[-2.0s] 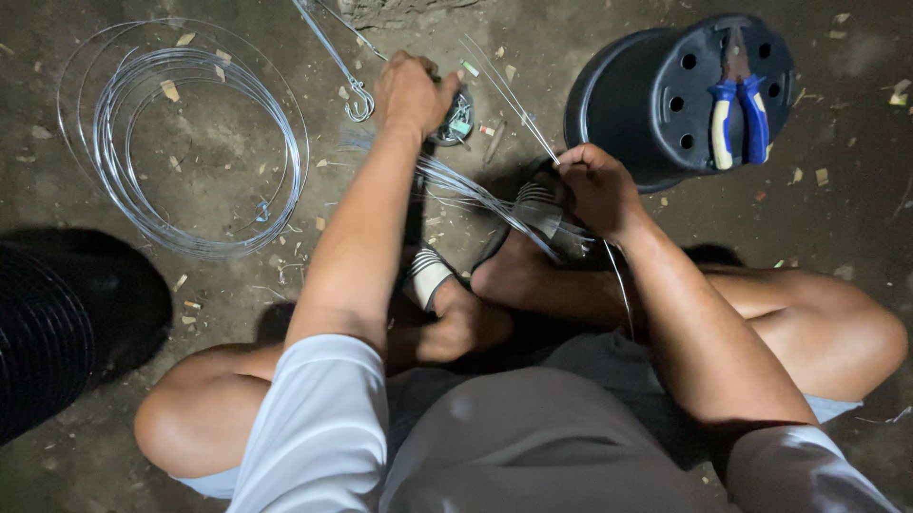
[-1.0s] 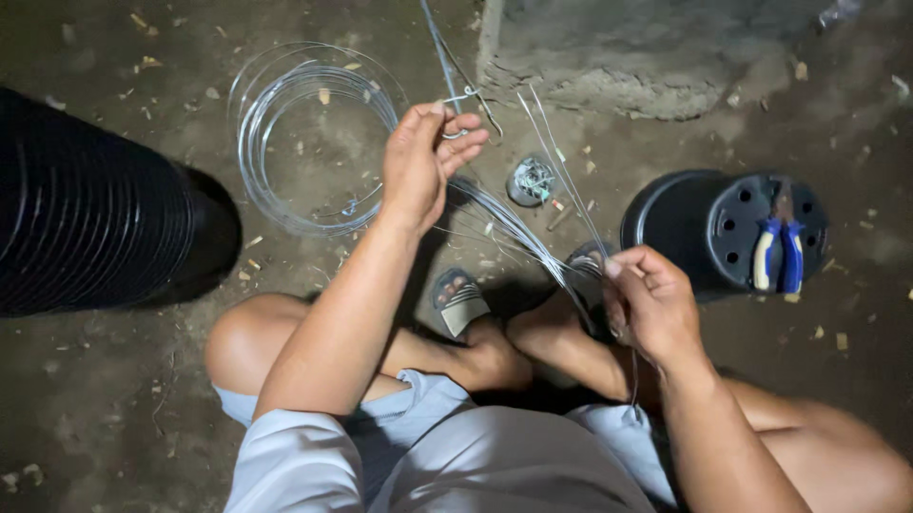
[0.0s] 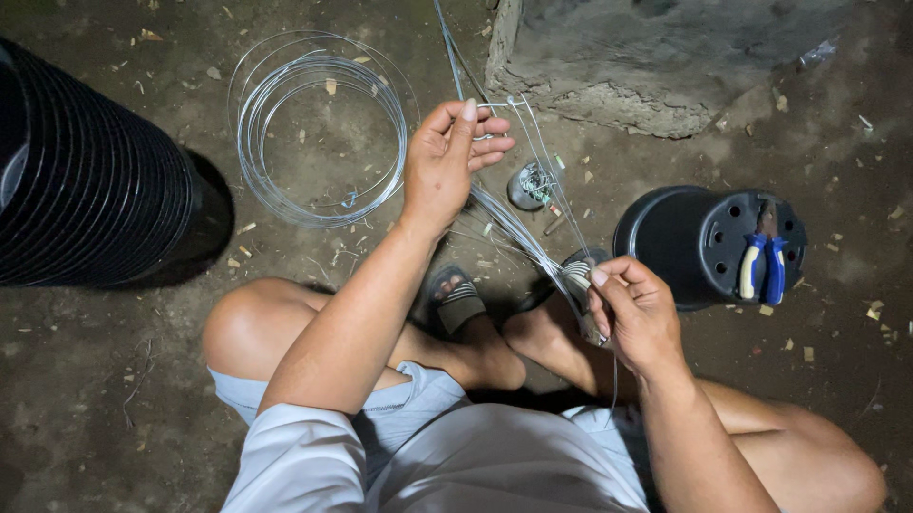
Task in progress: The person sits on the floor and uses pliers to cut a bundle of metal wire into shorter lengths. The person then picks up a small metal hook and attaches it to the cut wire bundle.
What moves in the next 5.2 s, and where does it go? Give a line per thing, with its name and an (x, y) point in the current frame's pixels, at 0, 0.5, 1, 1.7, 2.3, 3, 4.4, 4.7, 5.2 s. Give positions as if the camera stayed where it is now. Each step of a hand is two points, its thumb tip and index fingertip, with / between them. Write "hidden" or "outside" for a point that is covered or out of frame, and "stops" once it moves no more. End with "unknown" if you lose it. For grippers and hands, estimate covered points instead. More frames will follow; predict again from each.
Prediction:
small metal hook: (486, 120) (503, 116) (575, 192) (574, 220) (572, 244) (575, 249) (569, 249) (571, 256) (561, 238)
small bunch of thin wire strands: (591, 261) (596, 254) (612, 195) (594, 251) (665, 214) (678, 208) (679, 224) (692, 228) (725, 221)
left hand: (467, 107)/(487, 115) (488, 119)/(500, 118) (575, 206)/(576, 196) (582, 233)/(586, 221) (590, 262)/(606, 259) (602, 267)/(610, 269) (596, 269)/(601, 271) (595, 277)/(602, 282) (593, 257)/(593, 257)
right hand: (598, 273)/(594, 280) (606, 266)/(599, 273) (612, 219)/(603, 204) (593, 199)/(582, 199) (791, 151)/(776, 160) (796, 141)/(783, 159) (811, 157)/(801, 164) (851, 159)/(833, 174) outside/(901, 205)

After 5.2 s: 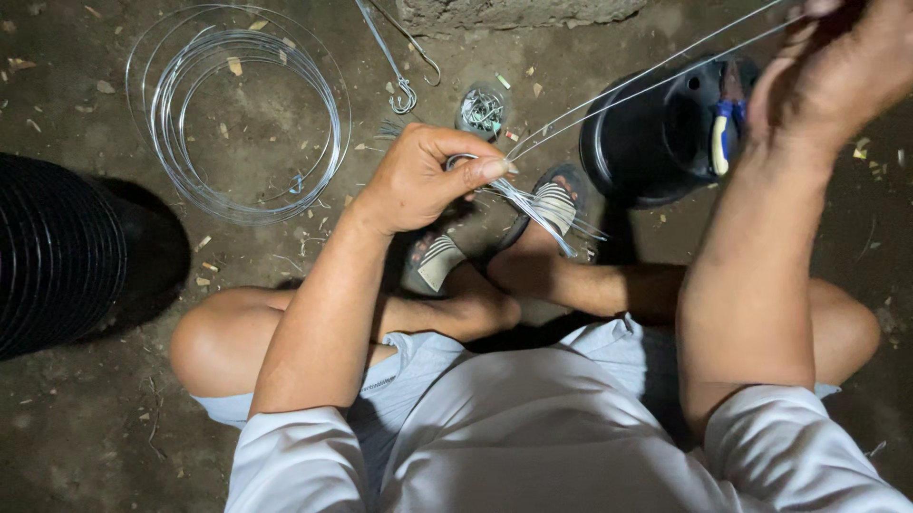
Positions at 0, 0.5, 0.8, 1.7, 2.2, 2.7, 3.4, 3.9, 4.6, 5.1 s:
small metal hook: (465, 158) (507, 185) (496, 177) (505, 176) (501, 169) (485, 153) (460, 128) (478, 134) (508, 144) (554, 92)
small bunch of thin wire strands: (642, 86) (642, 106) (637, 93) (610, 98) (641, 96) (684, 120) (510, 112) hidden hidden hidden
left hand: (503, 168)/(507, 169) (526, 211)/(539, 186) (514, 194)/(528, 180) (523, 187)/(532, 180) (524, 183)/(528, 177) (523, 155)/(523, 140) (497, 123)/(486, 106) (532, 169)/(540, 121) (497, 189)/(501, 102) (529, 142)/(544, 102)
right hand: outside/(837, 5) outside/(843, 4) outside (568, 108)/(557, 163) (588, 99)/(567, 153) (619, 93)/(581, 137) (584, 66)/(557, 134) (532, 149)/(561, 134) (505, 171)/(532, 129) (601, 77)/(613, 74)

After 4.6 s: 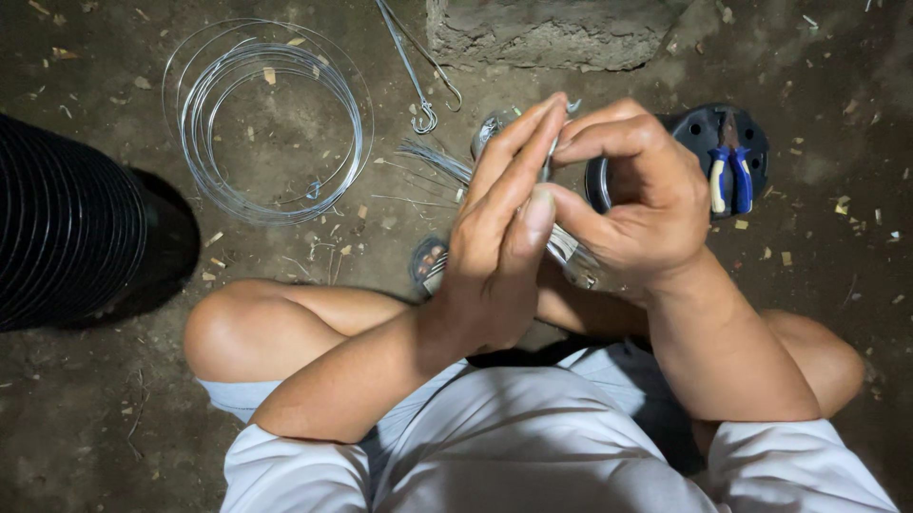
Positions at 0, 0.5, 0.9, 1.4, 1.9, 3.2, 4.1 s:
small metal hook: (549, 160) (589, 120) (597, 131) (595, 138) (595, 135) hidden hidden
small bunch of thin wire strands: hidden hidden (561, 146) (558, 164) (561, 165) (582, 131) (633, 133)
left hand: (539, 199)/(547, 121) (562, 163)/(577, 128) (565, 175)/(580, 157) (561, 178)/(567, 174) (555, 178)/(567, 158) (518, 162)/(518, 141) (521, 172)/(517, 170)
right hand: (540, 187)/(571, 148) (634, 110)/(646, 108) (630, 106)/(614, 111) (629, 117)/(625, 112) (625, 115)/(606, 112) (845, 79)/(809, 83) (812, 81)/(809, 91)

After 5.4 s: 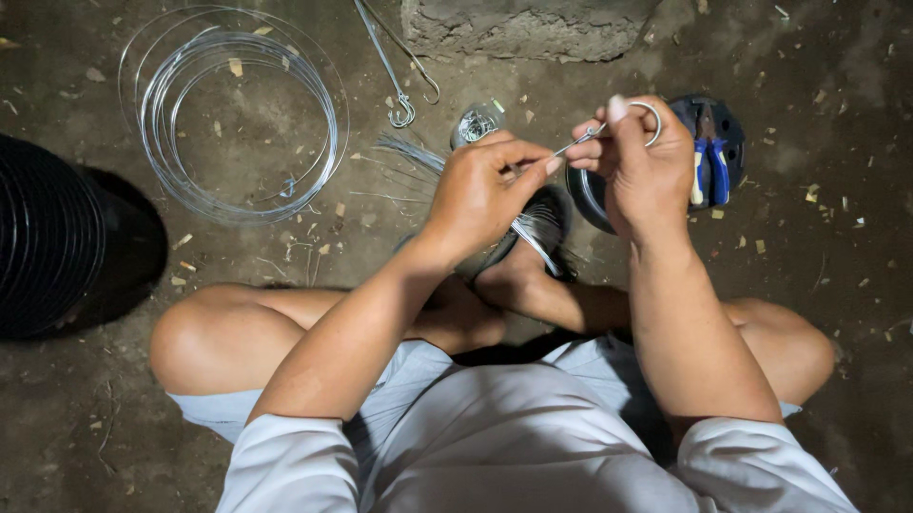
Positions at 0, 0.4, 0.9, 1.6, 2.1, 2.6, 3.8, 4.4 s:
small metal hook: (639, 114) (650, 117) (637, 112) (612, 128) (695, 103) hidden (607, 283) (651, 240)
small bunch of thin wire strands: (549, 157) (570, 176) (545, 168) (559, 144) (553, 145) hidden (410, 189) (450, 178)
left hand: (552, 165)/(550, 154) (553, 181)/(564, 188) (561, 172)/(561, 151) (535, 170)/(531, 162) (525, 163)/(535, 134) (504, 134)/(519, 124) (240, 73)/(233, 44) (239, 83)/(237, 63)
right hand: (621, 103)/(606, 112) (627, 129)/(620, 124) (594, 122)/(596, 117) (577, 148)/(579, 133) (635, 126)/(658, 113) (569, 168)/(577, 169) (580, 265)/(589, 265) (613, 220)/(631, 225)

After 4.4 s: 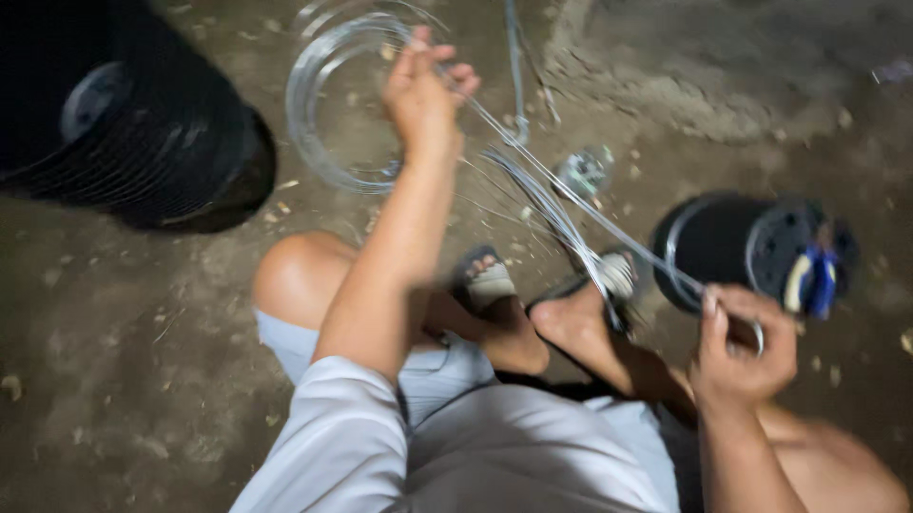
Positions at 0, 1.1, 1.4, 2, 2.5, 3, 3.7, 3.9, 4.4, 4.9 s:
small metal hook: (749, 331) (804, 268) (790, 249) (788, 243) (805, 252) (813, 270) (803, 290) (801, 293) (774, 294) (777, 262)
small bunch of thin wire strands: (571, 197) (694, 228) (699, 240) (696, 238) (718, 257) (721, 259) (728, 263) (730, 262) (721, 265) (704, 266)
left hand: (419, 45)/(423, 28) (690, 230)/(711, 193) (690, 246)/(707, 229) (700, 249)/(701, 233) (703, 257)/(727, 251) (717, 271)/(721, 257) (736, 274)/(727, 249) (737, 271)/(728, 254) (720, 269)/(716, 258) (699, 268)/(697, 264)
right hand: (715, 296)/(733, 308) (745, 251)/(768, 249) (755, 241)/(744, 240) (758, 230)/(743, 229) (765, 242)/(750, 241) (775, 258)/(760, 255) (770, 268)/(759, 269) (771, 267)/(764, 267) (757, 264)/(751, 263) (760, 260)/(740, 251)

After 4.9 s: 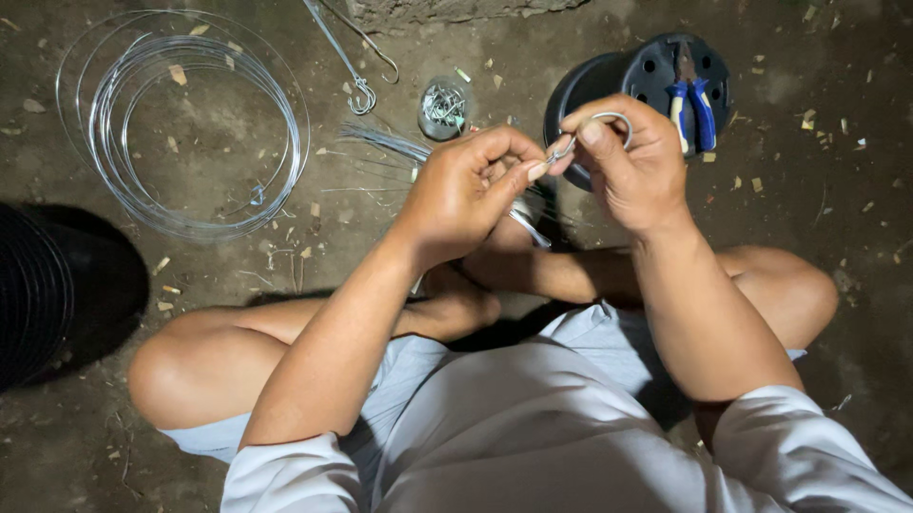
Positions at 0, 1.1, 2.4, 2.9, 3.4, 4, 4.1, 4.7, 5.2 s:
small metal hook: (606, 121) (484, 43) (497, 53) (498, 40) (504, 50) (506, 49) (507, 48) (500, 47) (498, 47)
small bunch of thin wire strands: (545, 164) (454, 111) (461, 110) stops
blue and cream handled pliers: (689, 95) (693, 97) (519, 137) (521, 147) stops
left hand: (537, 172)/(537, 167) (450, 113)/(453, 102) (460, 122)/(480, 132) (460, 122)/(477, 129) (454, 119)/(473, 138) (457, 120)/(476, 136) stops
right hand: (589, 129)/(573, 128) (675, 144)/(720, 111) (523, 165)/(525, 141) (516, 176)/(520, 153) (516, 172)/(520, 151) stops

